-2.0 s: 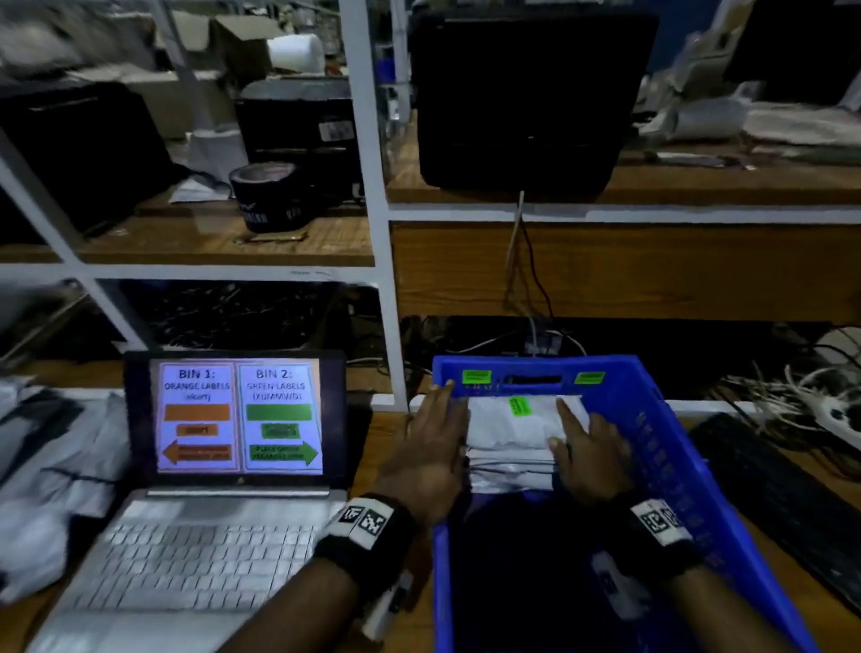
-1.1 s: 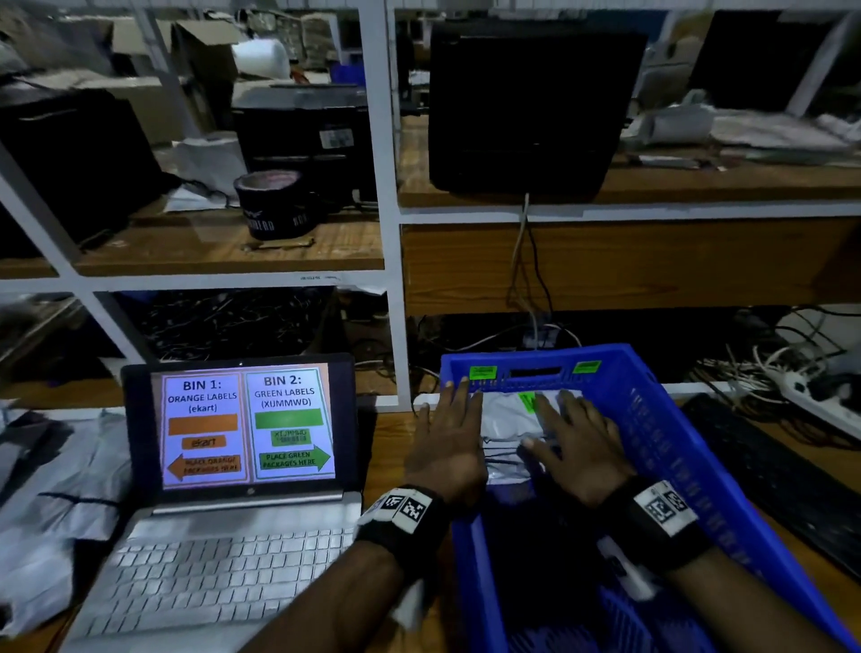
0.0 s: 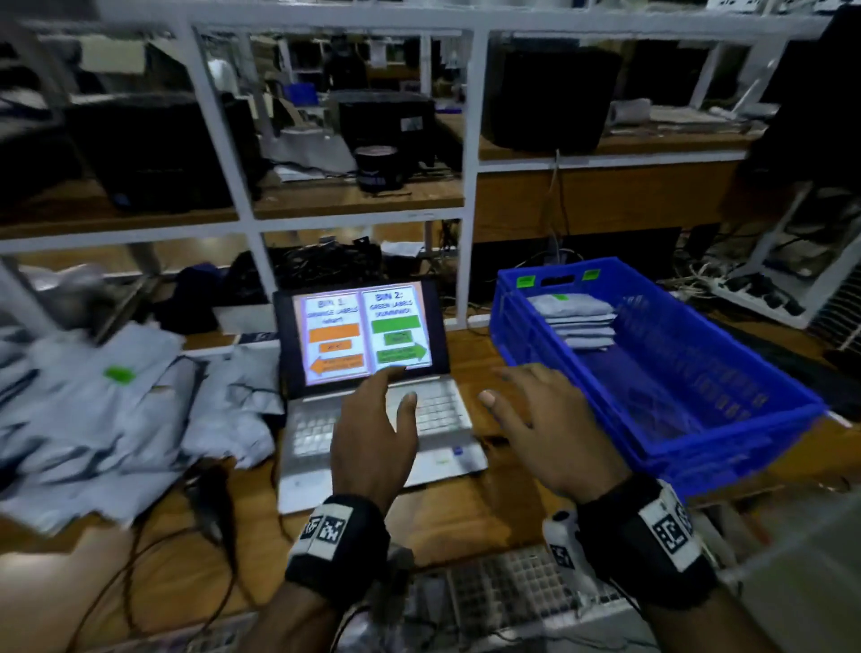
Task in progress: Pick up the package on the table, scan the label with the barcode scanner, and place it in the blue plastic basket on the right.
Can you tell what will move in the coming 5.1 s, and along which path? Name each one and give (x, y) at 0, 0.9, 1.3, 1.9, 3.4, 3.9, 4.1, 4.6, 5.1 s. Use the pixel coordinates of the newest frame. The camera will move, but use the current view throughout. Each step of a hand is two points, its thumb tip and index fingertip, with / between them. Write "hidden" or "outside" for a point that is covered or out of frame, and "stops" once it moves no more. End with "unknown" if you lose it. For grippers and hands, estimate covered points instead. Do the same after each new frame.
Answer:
flat white package with green label: (114, 384) (114, 384) (119, 380) (85, 398) (68, 396) stops
black handheld barcode scanner: (211, 505) (211, 505) (211, 505) (211, 505) (214, 480) (127, 440) (104, 441) (103, 441) (102, 434)
left hand: (406, 400)/(401, 375) (61, 421)/(52, 397) (96, 400)/(80, 374) (57, 393)/(59, 358) (39, 368)/(49, 363) (31, 376)/(49, 373) stops
right hand: (484, 393)/(489, 376) (114, 421)/(143, 408) (106, 428)/(134, 411) (107, 386)/(110, 327) (185, 479)/(205, 490) (98, 437)/(110, 467) (57, 439)/(106, 469) (86, 441)/(97, 467) (83, 432)/(109, 460)

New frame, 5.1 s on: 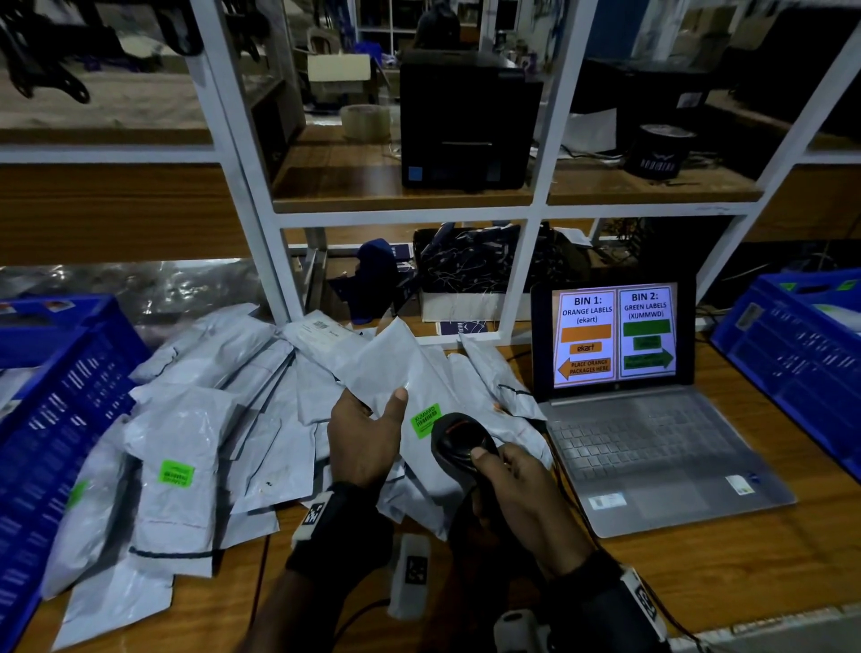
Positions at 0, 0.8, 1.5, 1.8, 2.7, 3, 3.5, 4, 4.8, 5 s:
flat white package with green label: (413, 409) (416, 410) (564, 401) (744, 397) outside (834, 312) (796, 318) (797, 321) (786, 323) (784, 324)
black handheld barcode scanner: (464, 448) (498, 489) stops
left hand: (399, 385)/(387, 368) (402, 388)/(389, 377) (592, 399)/(573, 376) (803, 395)/(754, 357) outside outside/(833, 296) (838, 335)/(816, 303) (842, 334)/(813, 305) (850, 315)/(822, 314) (848, 315)/(819, 318)
right hand: (471, 450)/(488, 481) (513, 511)/(515, 508) (720, 457)/(752, 392) outside outside outside outside/(849, 296) outside/(833, 302) (848, 319)/(816, 305) (840, 323)/(815, 306)

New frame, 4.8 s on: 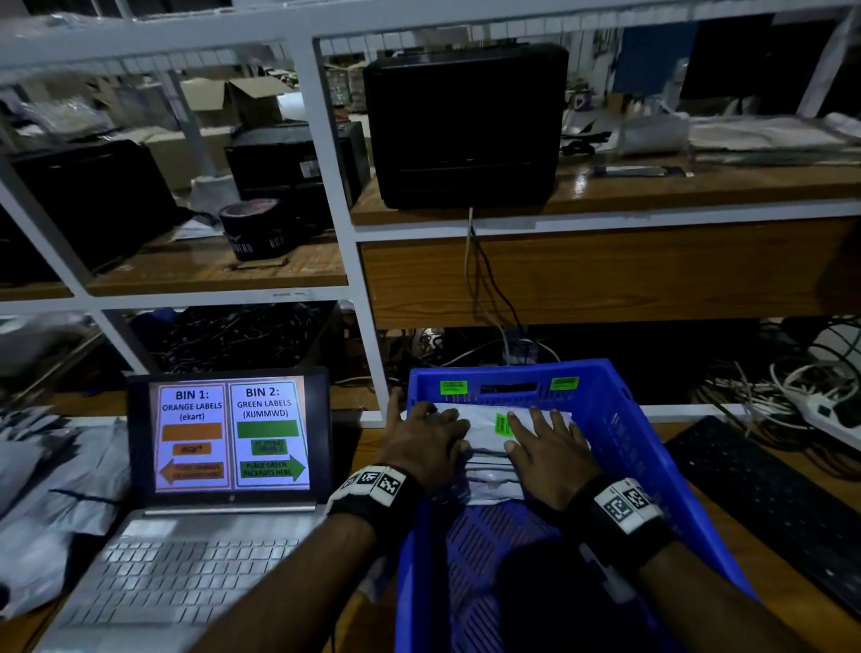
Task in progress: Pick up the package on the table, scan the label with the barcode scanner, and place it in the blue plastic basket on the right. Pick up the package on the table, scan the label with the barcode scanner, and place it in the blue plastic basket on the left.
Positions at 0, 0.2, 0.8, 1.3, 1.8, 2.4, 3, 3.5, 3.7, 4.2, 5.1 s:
flat white package with green label: (498, 428) (499, 429) (500, 430) (497, 431) (505, 429) (515, 422) stops
left hand: (467, 437)/(464, 430) (465, 437)/(462, 434) (467, 441)/(460, 442) (461, 437)/(464, 431) (460, 432)/(471, 424) (177, 582)/(207, 549) outside outside outside outside outside
right hand: (504, 439)/(512, 410) (512, 441)/(511, 412) (513, 447)/(512, 415) (509, 442)/(513, 412) (489, 428)/(514, 394) outside/(239, 581) outside outside outside outside outside

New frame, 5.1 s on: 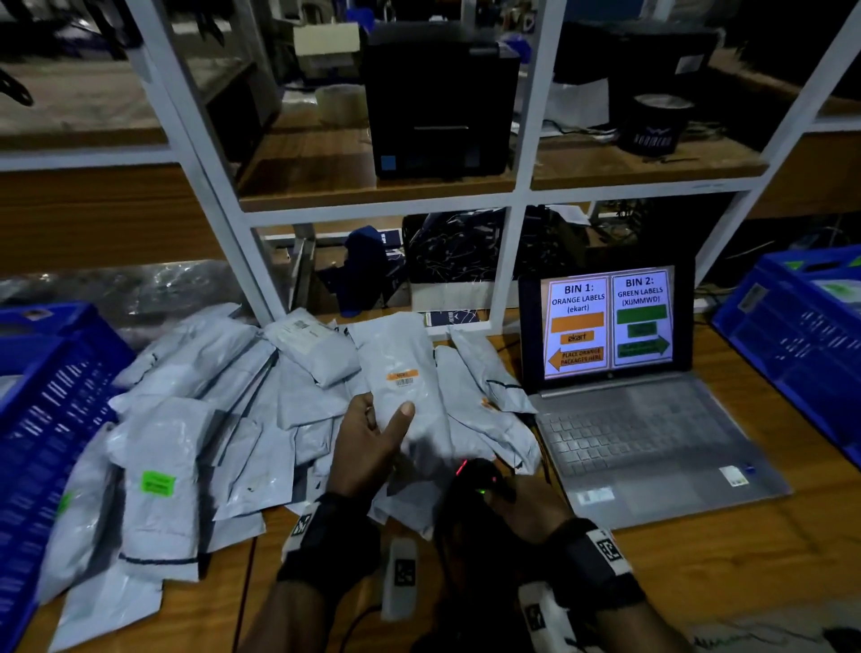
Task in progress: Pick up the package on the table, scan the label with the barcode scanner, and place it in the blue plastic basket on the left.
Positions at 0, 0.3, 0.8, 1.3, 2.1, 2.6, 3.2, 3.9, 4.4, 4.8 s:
white package with orange label: (404, 388) (401, 391) (409, 394) (402, 402) (403, 395) (416, 437) (307, 546) outside outside outside
black handheld barcode scanner: (482, 486) (497, 453) (455, 427) (443, 429) (512, 465) (511, 487) (516, 502) stops
left hand: (407, 405)/(395, 401) (404, 414)/(393, 402) (429, 417)/(394, 419) (419, 429)/(391, 430) (419, 416)/(375, 404) (447, 470)/(389, 448) (307, 589)/(232, 540) outside outside outside
right hand: (483, 492)/(497, 504) (504, 452)/(518, 478) (462, 427)/(464, 451) (449, 430)/(453, 456) (520, 509)/(523, 490) (536, 508)/(531, 473) (411, 597)/(415, 558) outside outside (1, 387)/(33, 338)

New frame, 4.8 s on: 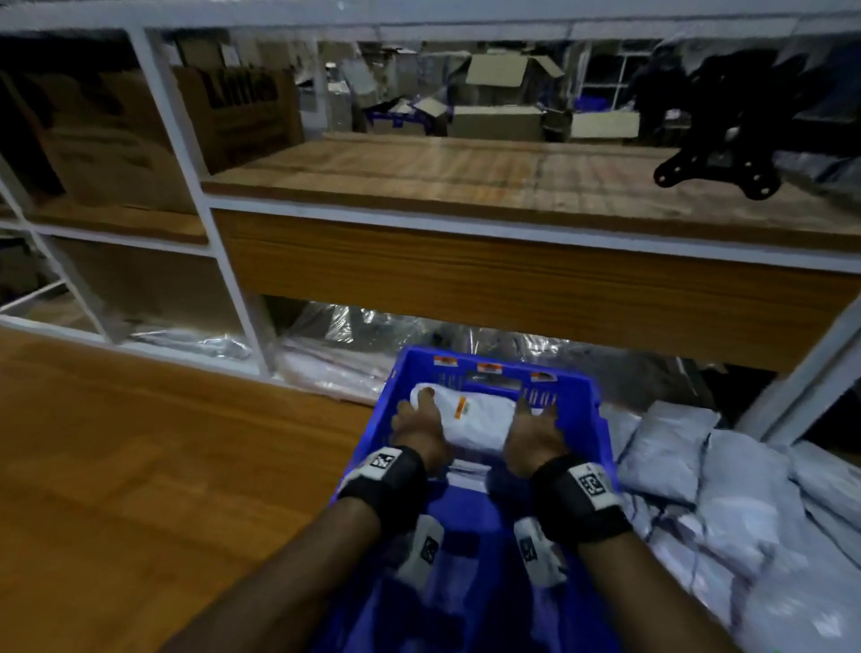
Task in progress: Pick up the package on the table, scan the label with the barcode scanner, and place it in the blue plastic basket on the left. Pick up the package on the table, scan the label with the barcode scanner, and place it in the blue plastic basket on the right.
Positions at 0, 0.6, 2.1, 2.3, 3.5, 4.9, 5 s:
white package with orange label: (471, 417) (482, 434) (503, 456) stops
left hand: (444, 430)/(423, 402) (451, 471)/(450, 418) (801, 629)/(783, 584) outside/(737, 647) outside outside outside
right hand: (504, 443)/(522, 397) (510, 473)/(507, 421) outside outside outside outside outside

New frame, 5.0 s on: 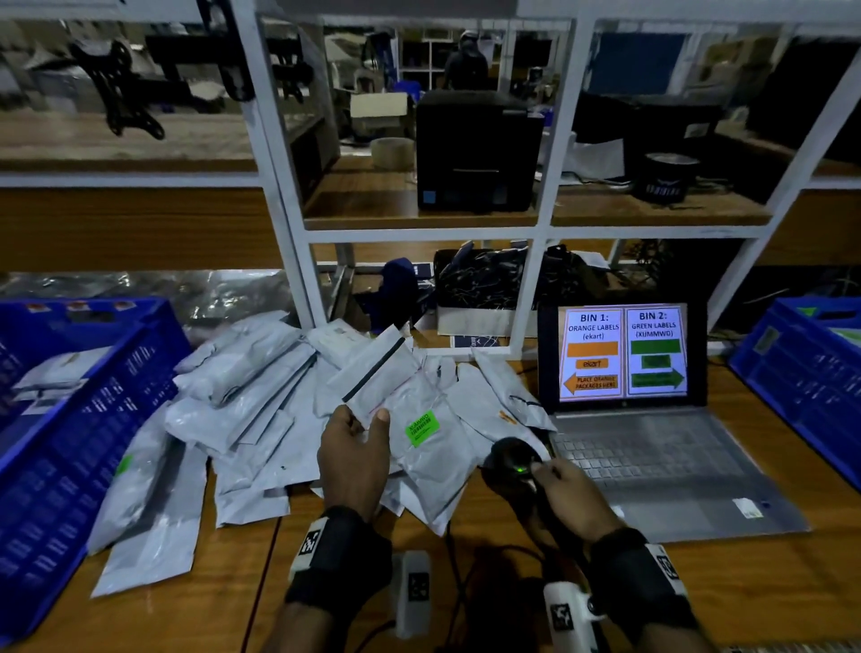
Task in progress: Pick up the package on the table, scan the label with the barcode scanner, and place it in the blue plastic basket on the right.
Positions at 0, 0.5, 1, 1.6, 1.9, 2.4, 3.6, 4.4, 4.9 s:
white package with green label and black stripe: (409, 419) (408, 419) (406, 415) (405, 413) (406, 411) (406, 409) (405, 407) (383, 406) (406, 385)
black handheld barcode scanner: (514, 471) (463, 455) (456, 453) (451, 448) (450, 447) (450, 446) (451, 444) (501, 461) (501, 488)
left hand: (384, 403)/(369, 433) (385, 410)/(381, 430) (384, 406)/(374, 432) (385, 400)/(378, 422) (385, 399)/(376, 426) (386, 399)/(380, 419) (385, 399)/(381, 414) (353, 393)/(348, 419) (374, 373)/(374, 367)
right hand: (529, 462)/(531, 482) (477, 452)/(480, 469) (468, 447)/(471, 467) (465, 443)/(465, 461) (462, 441)/(464, 462) (462, 440)/(464, 460) (461, 438)/(463, 457) (506, 492)/(512, 472) (511, 511)/(511, 481)

